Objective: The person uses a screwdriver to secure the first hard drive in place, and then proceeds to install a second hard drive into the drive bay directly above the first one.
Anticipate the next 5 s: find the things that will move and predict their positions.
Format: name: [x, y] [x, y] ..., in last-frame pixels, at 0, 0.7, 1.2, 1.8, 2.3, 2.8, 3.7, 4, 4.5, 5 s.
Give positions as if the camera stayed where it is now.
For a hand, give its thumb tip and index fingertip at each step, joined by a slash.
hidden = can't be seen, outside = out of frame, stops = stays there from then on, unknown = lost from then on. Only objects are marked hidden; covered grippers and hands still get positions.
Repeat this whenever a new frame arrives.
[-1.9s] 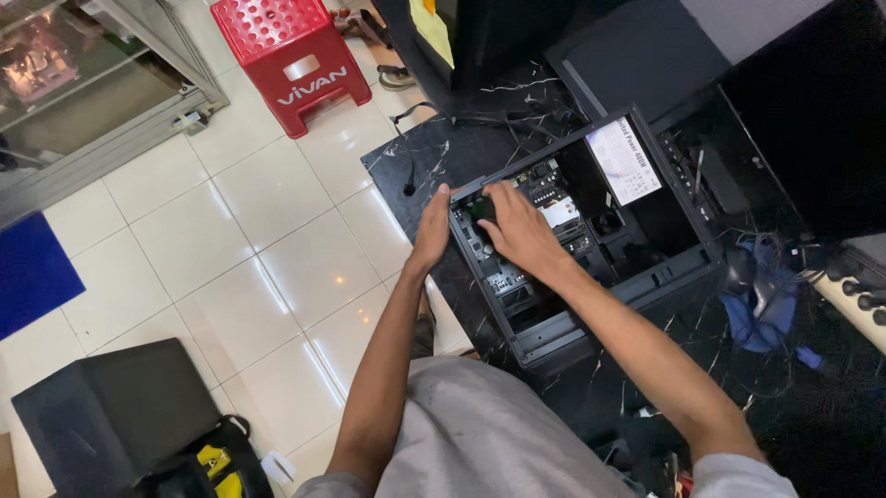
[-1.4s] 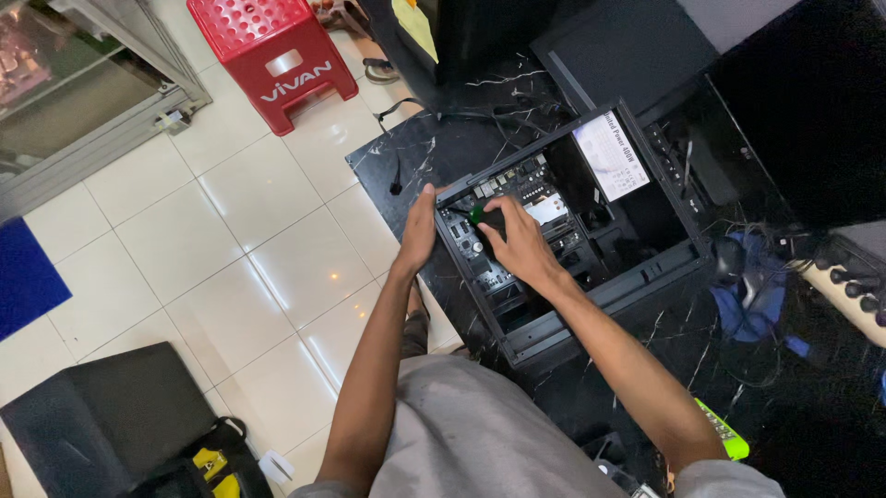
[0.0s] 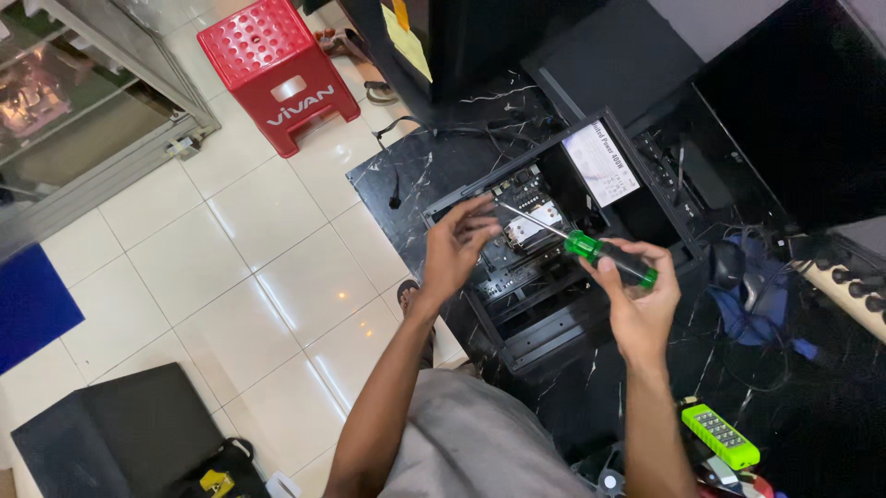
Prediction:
green and black handled screwdriver: [579, 245] [566, 260] [560, 268] [544, 276] [527, 274] [564, 239] [466, 211] stops
left hand: [499, 236]/[491, 202] [477, 227]/[478, 221] [469, 237]/[468, 229] [465, 263]/[472, 255] [452, 261]/[462, 244] [420, 230]/[422, 199] [445, 237]/[421, 203] stops
right hand: [607, 268]/[627, 259] [598, 284]/[618, 270] [594, 293]/[615, 278] [578, 302]/[598, 282] [559, 305]/[578, 286] [594, 256]/[618, 241] [465, 229]/[476, 212] stops

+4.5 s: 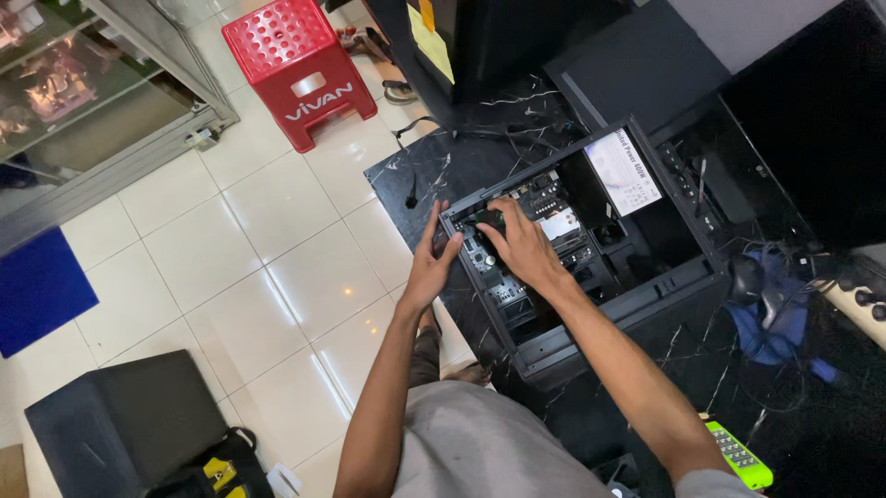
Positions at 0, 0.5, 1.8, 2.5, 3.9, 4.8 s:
green and black handled screwdriver: [483, 217] [481, 218] [464, 226] [460, 222] [471, 222] [469, 223]
right hand: [484, 234]/[491, 218] [481, 234]/[489, 218] [472, 240]/[463, 229] [466, 240]/[469, 221] [475, 239]/[475, 221] [476, 243]/[477, 225]

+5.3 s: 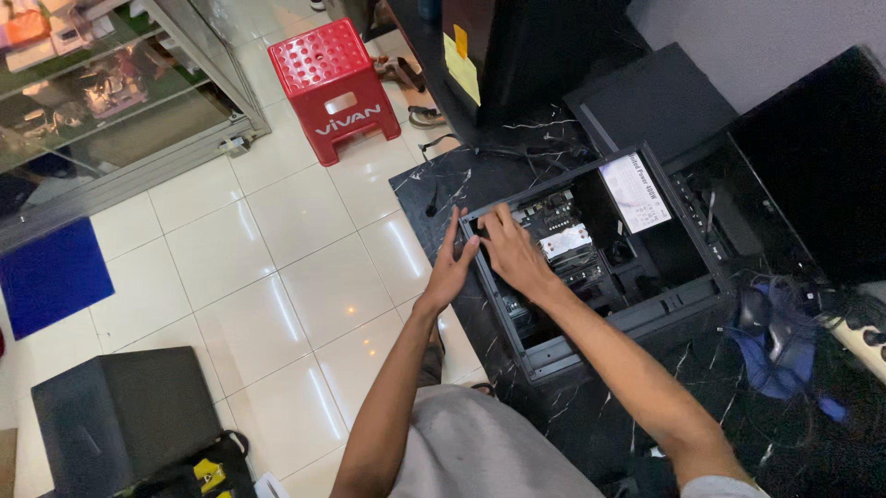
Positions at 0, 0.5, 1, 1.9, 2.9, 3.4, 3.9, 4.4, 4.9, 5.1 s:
green and black handled screwdriver: [479, 228] [487, 224] [489, 228] [489, 227] [485, 229] [484, 230] [498, 221] [587, 281] [615, 437] [589, 450]
left hand: [475, 244]/[456, 214] [476, 243]/[456, 214] [476, 245]/[457, 214] [476, 245]/[457, 214] [476, 244]/[458, 213] [477, 244]/[457, 212] [474, 245]/[455, 214] [550, 259]/[558, 228] [706, 457]/[748, 424] [625, 474]/[638, 448]
right hand: [483, 245]/[483, 235] [478, 234]/[501, 219] [489, 246]/[495, 228] [494, 238]/[492, 232] [486, 245]/[490, 223] [480, 241]/[486, 229] [496, 238]/[505, 220] [611, 305]/[649, 300] [629, 453]/[635, 445] [583, 471]/[589, 469]

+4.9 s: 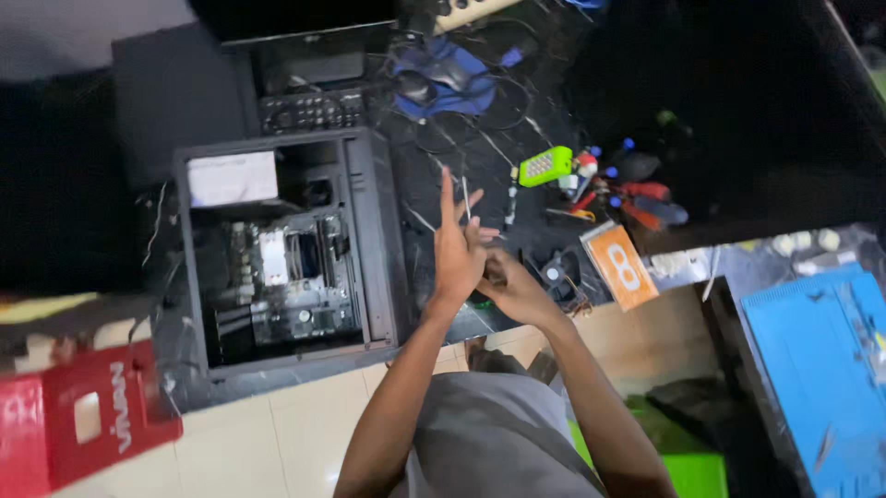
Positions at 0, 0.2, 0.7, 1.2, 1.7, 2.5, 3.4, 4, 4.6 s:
green and black handled screwdriver: [473, 263] [493, 274] [491, 252] [497, 263] stops
black open-sided computer case: [288, 255] [288, 255] [288, 255] [288, 255] [303, 254] [309, 252] [286, 251] [290, 306] [310, 301]
left hand: [470, 226]/[446, 182] [500, 269]/[485, 245] [493, 270]/[479, 270] [340, 267]/[322, 250] [204, 230]/[183, 218] [201, 247]/[198, 236] [169, 298]/[137, 281] [193, 387]/[148, 373] [379, 388]/[359, 361]
right hand: [467, 280]/[468, 264] [495, 303]/[497, 293] [503, 269]/[505, 265] [358, 261]/[364, 231] [332, 203]/[382, 149] [329, 196]/[384, 169] [358, 248]/[407, 207] [373, 334]/[441, 317] [449, 331]/[467, 295]

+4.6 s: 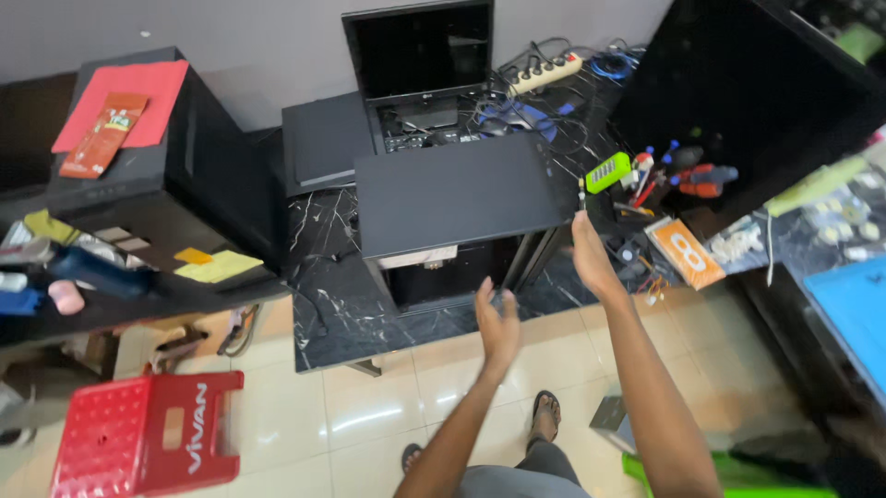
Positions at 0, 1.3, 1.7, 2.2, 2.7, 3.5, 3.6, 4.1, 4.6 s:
black open-sided computer case: [464, 219] [453, 223] [460, 210] [453, 213] [440, 214] [394, 223] stops
left hand: [509, 295]/[488, 283] [464, 216]/[407, 253] [427, 200]/[374, 203] [471, 222]/[406, 227] [475, 264]/[449, 275] [545, 267]/[537, 269] [545, 255]/[520, 262] [487, 237]/[487, 245] [484, 251]/[479, 258]
right hand: [583, 215]/[582, 218] [531, 165]/[526, 159] [548, 201]/[545, 179] [543, 186]/[531, 187] [508, 209]/[493, 202] [487, 180]/[473, 160] [481, 186]/[469, 169] [464, 208]/[457, 201] [480, 213]/[472, 200]

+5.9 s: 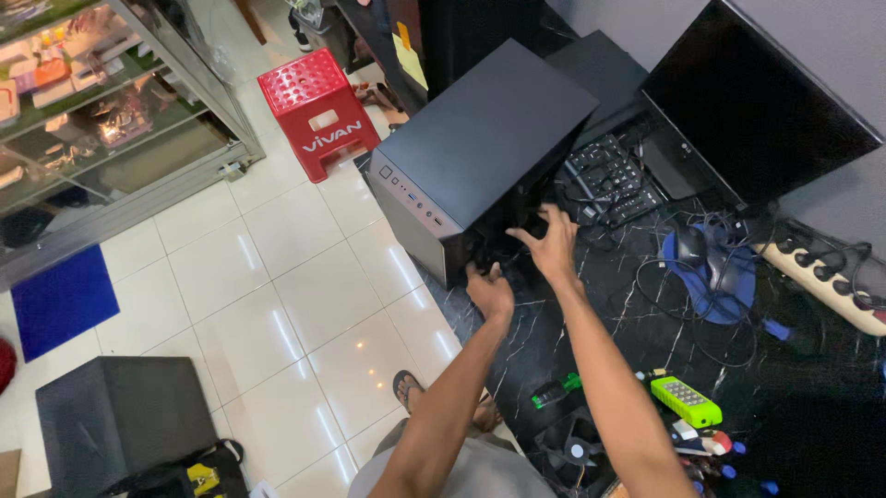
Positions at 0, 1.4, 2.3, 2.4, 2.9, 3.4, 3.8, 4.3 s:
bunch of black computer cables: [505, 243] [501, 256] [515, 254] [518, 253] [535, 264] [516, 285] [513, 306] [521, 312]
left hand: [496, 264]/[482, 266] [506, 282]/[512, 281] [507, 267]/[500, 273] [511, 269]/[499, 263] [534, 290]/[515, 254] [543, 256]/[539, 243] [589, 301]/[591, 297] [536, 306]/[527, 270]
right hand: [507, 238]/[537, 214] [489, 267]/[496, 262] [516, 233]/[511, 223] [516, 234]/[503, 224] [560, 233]/[523, 220] [534, 280]/[533, 240] [553, 316]/[544, 265] [594, 266]/[558, 263]

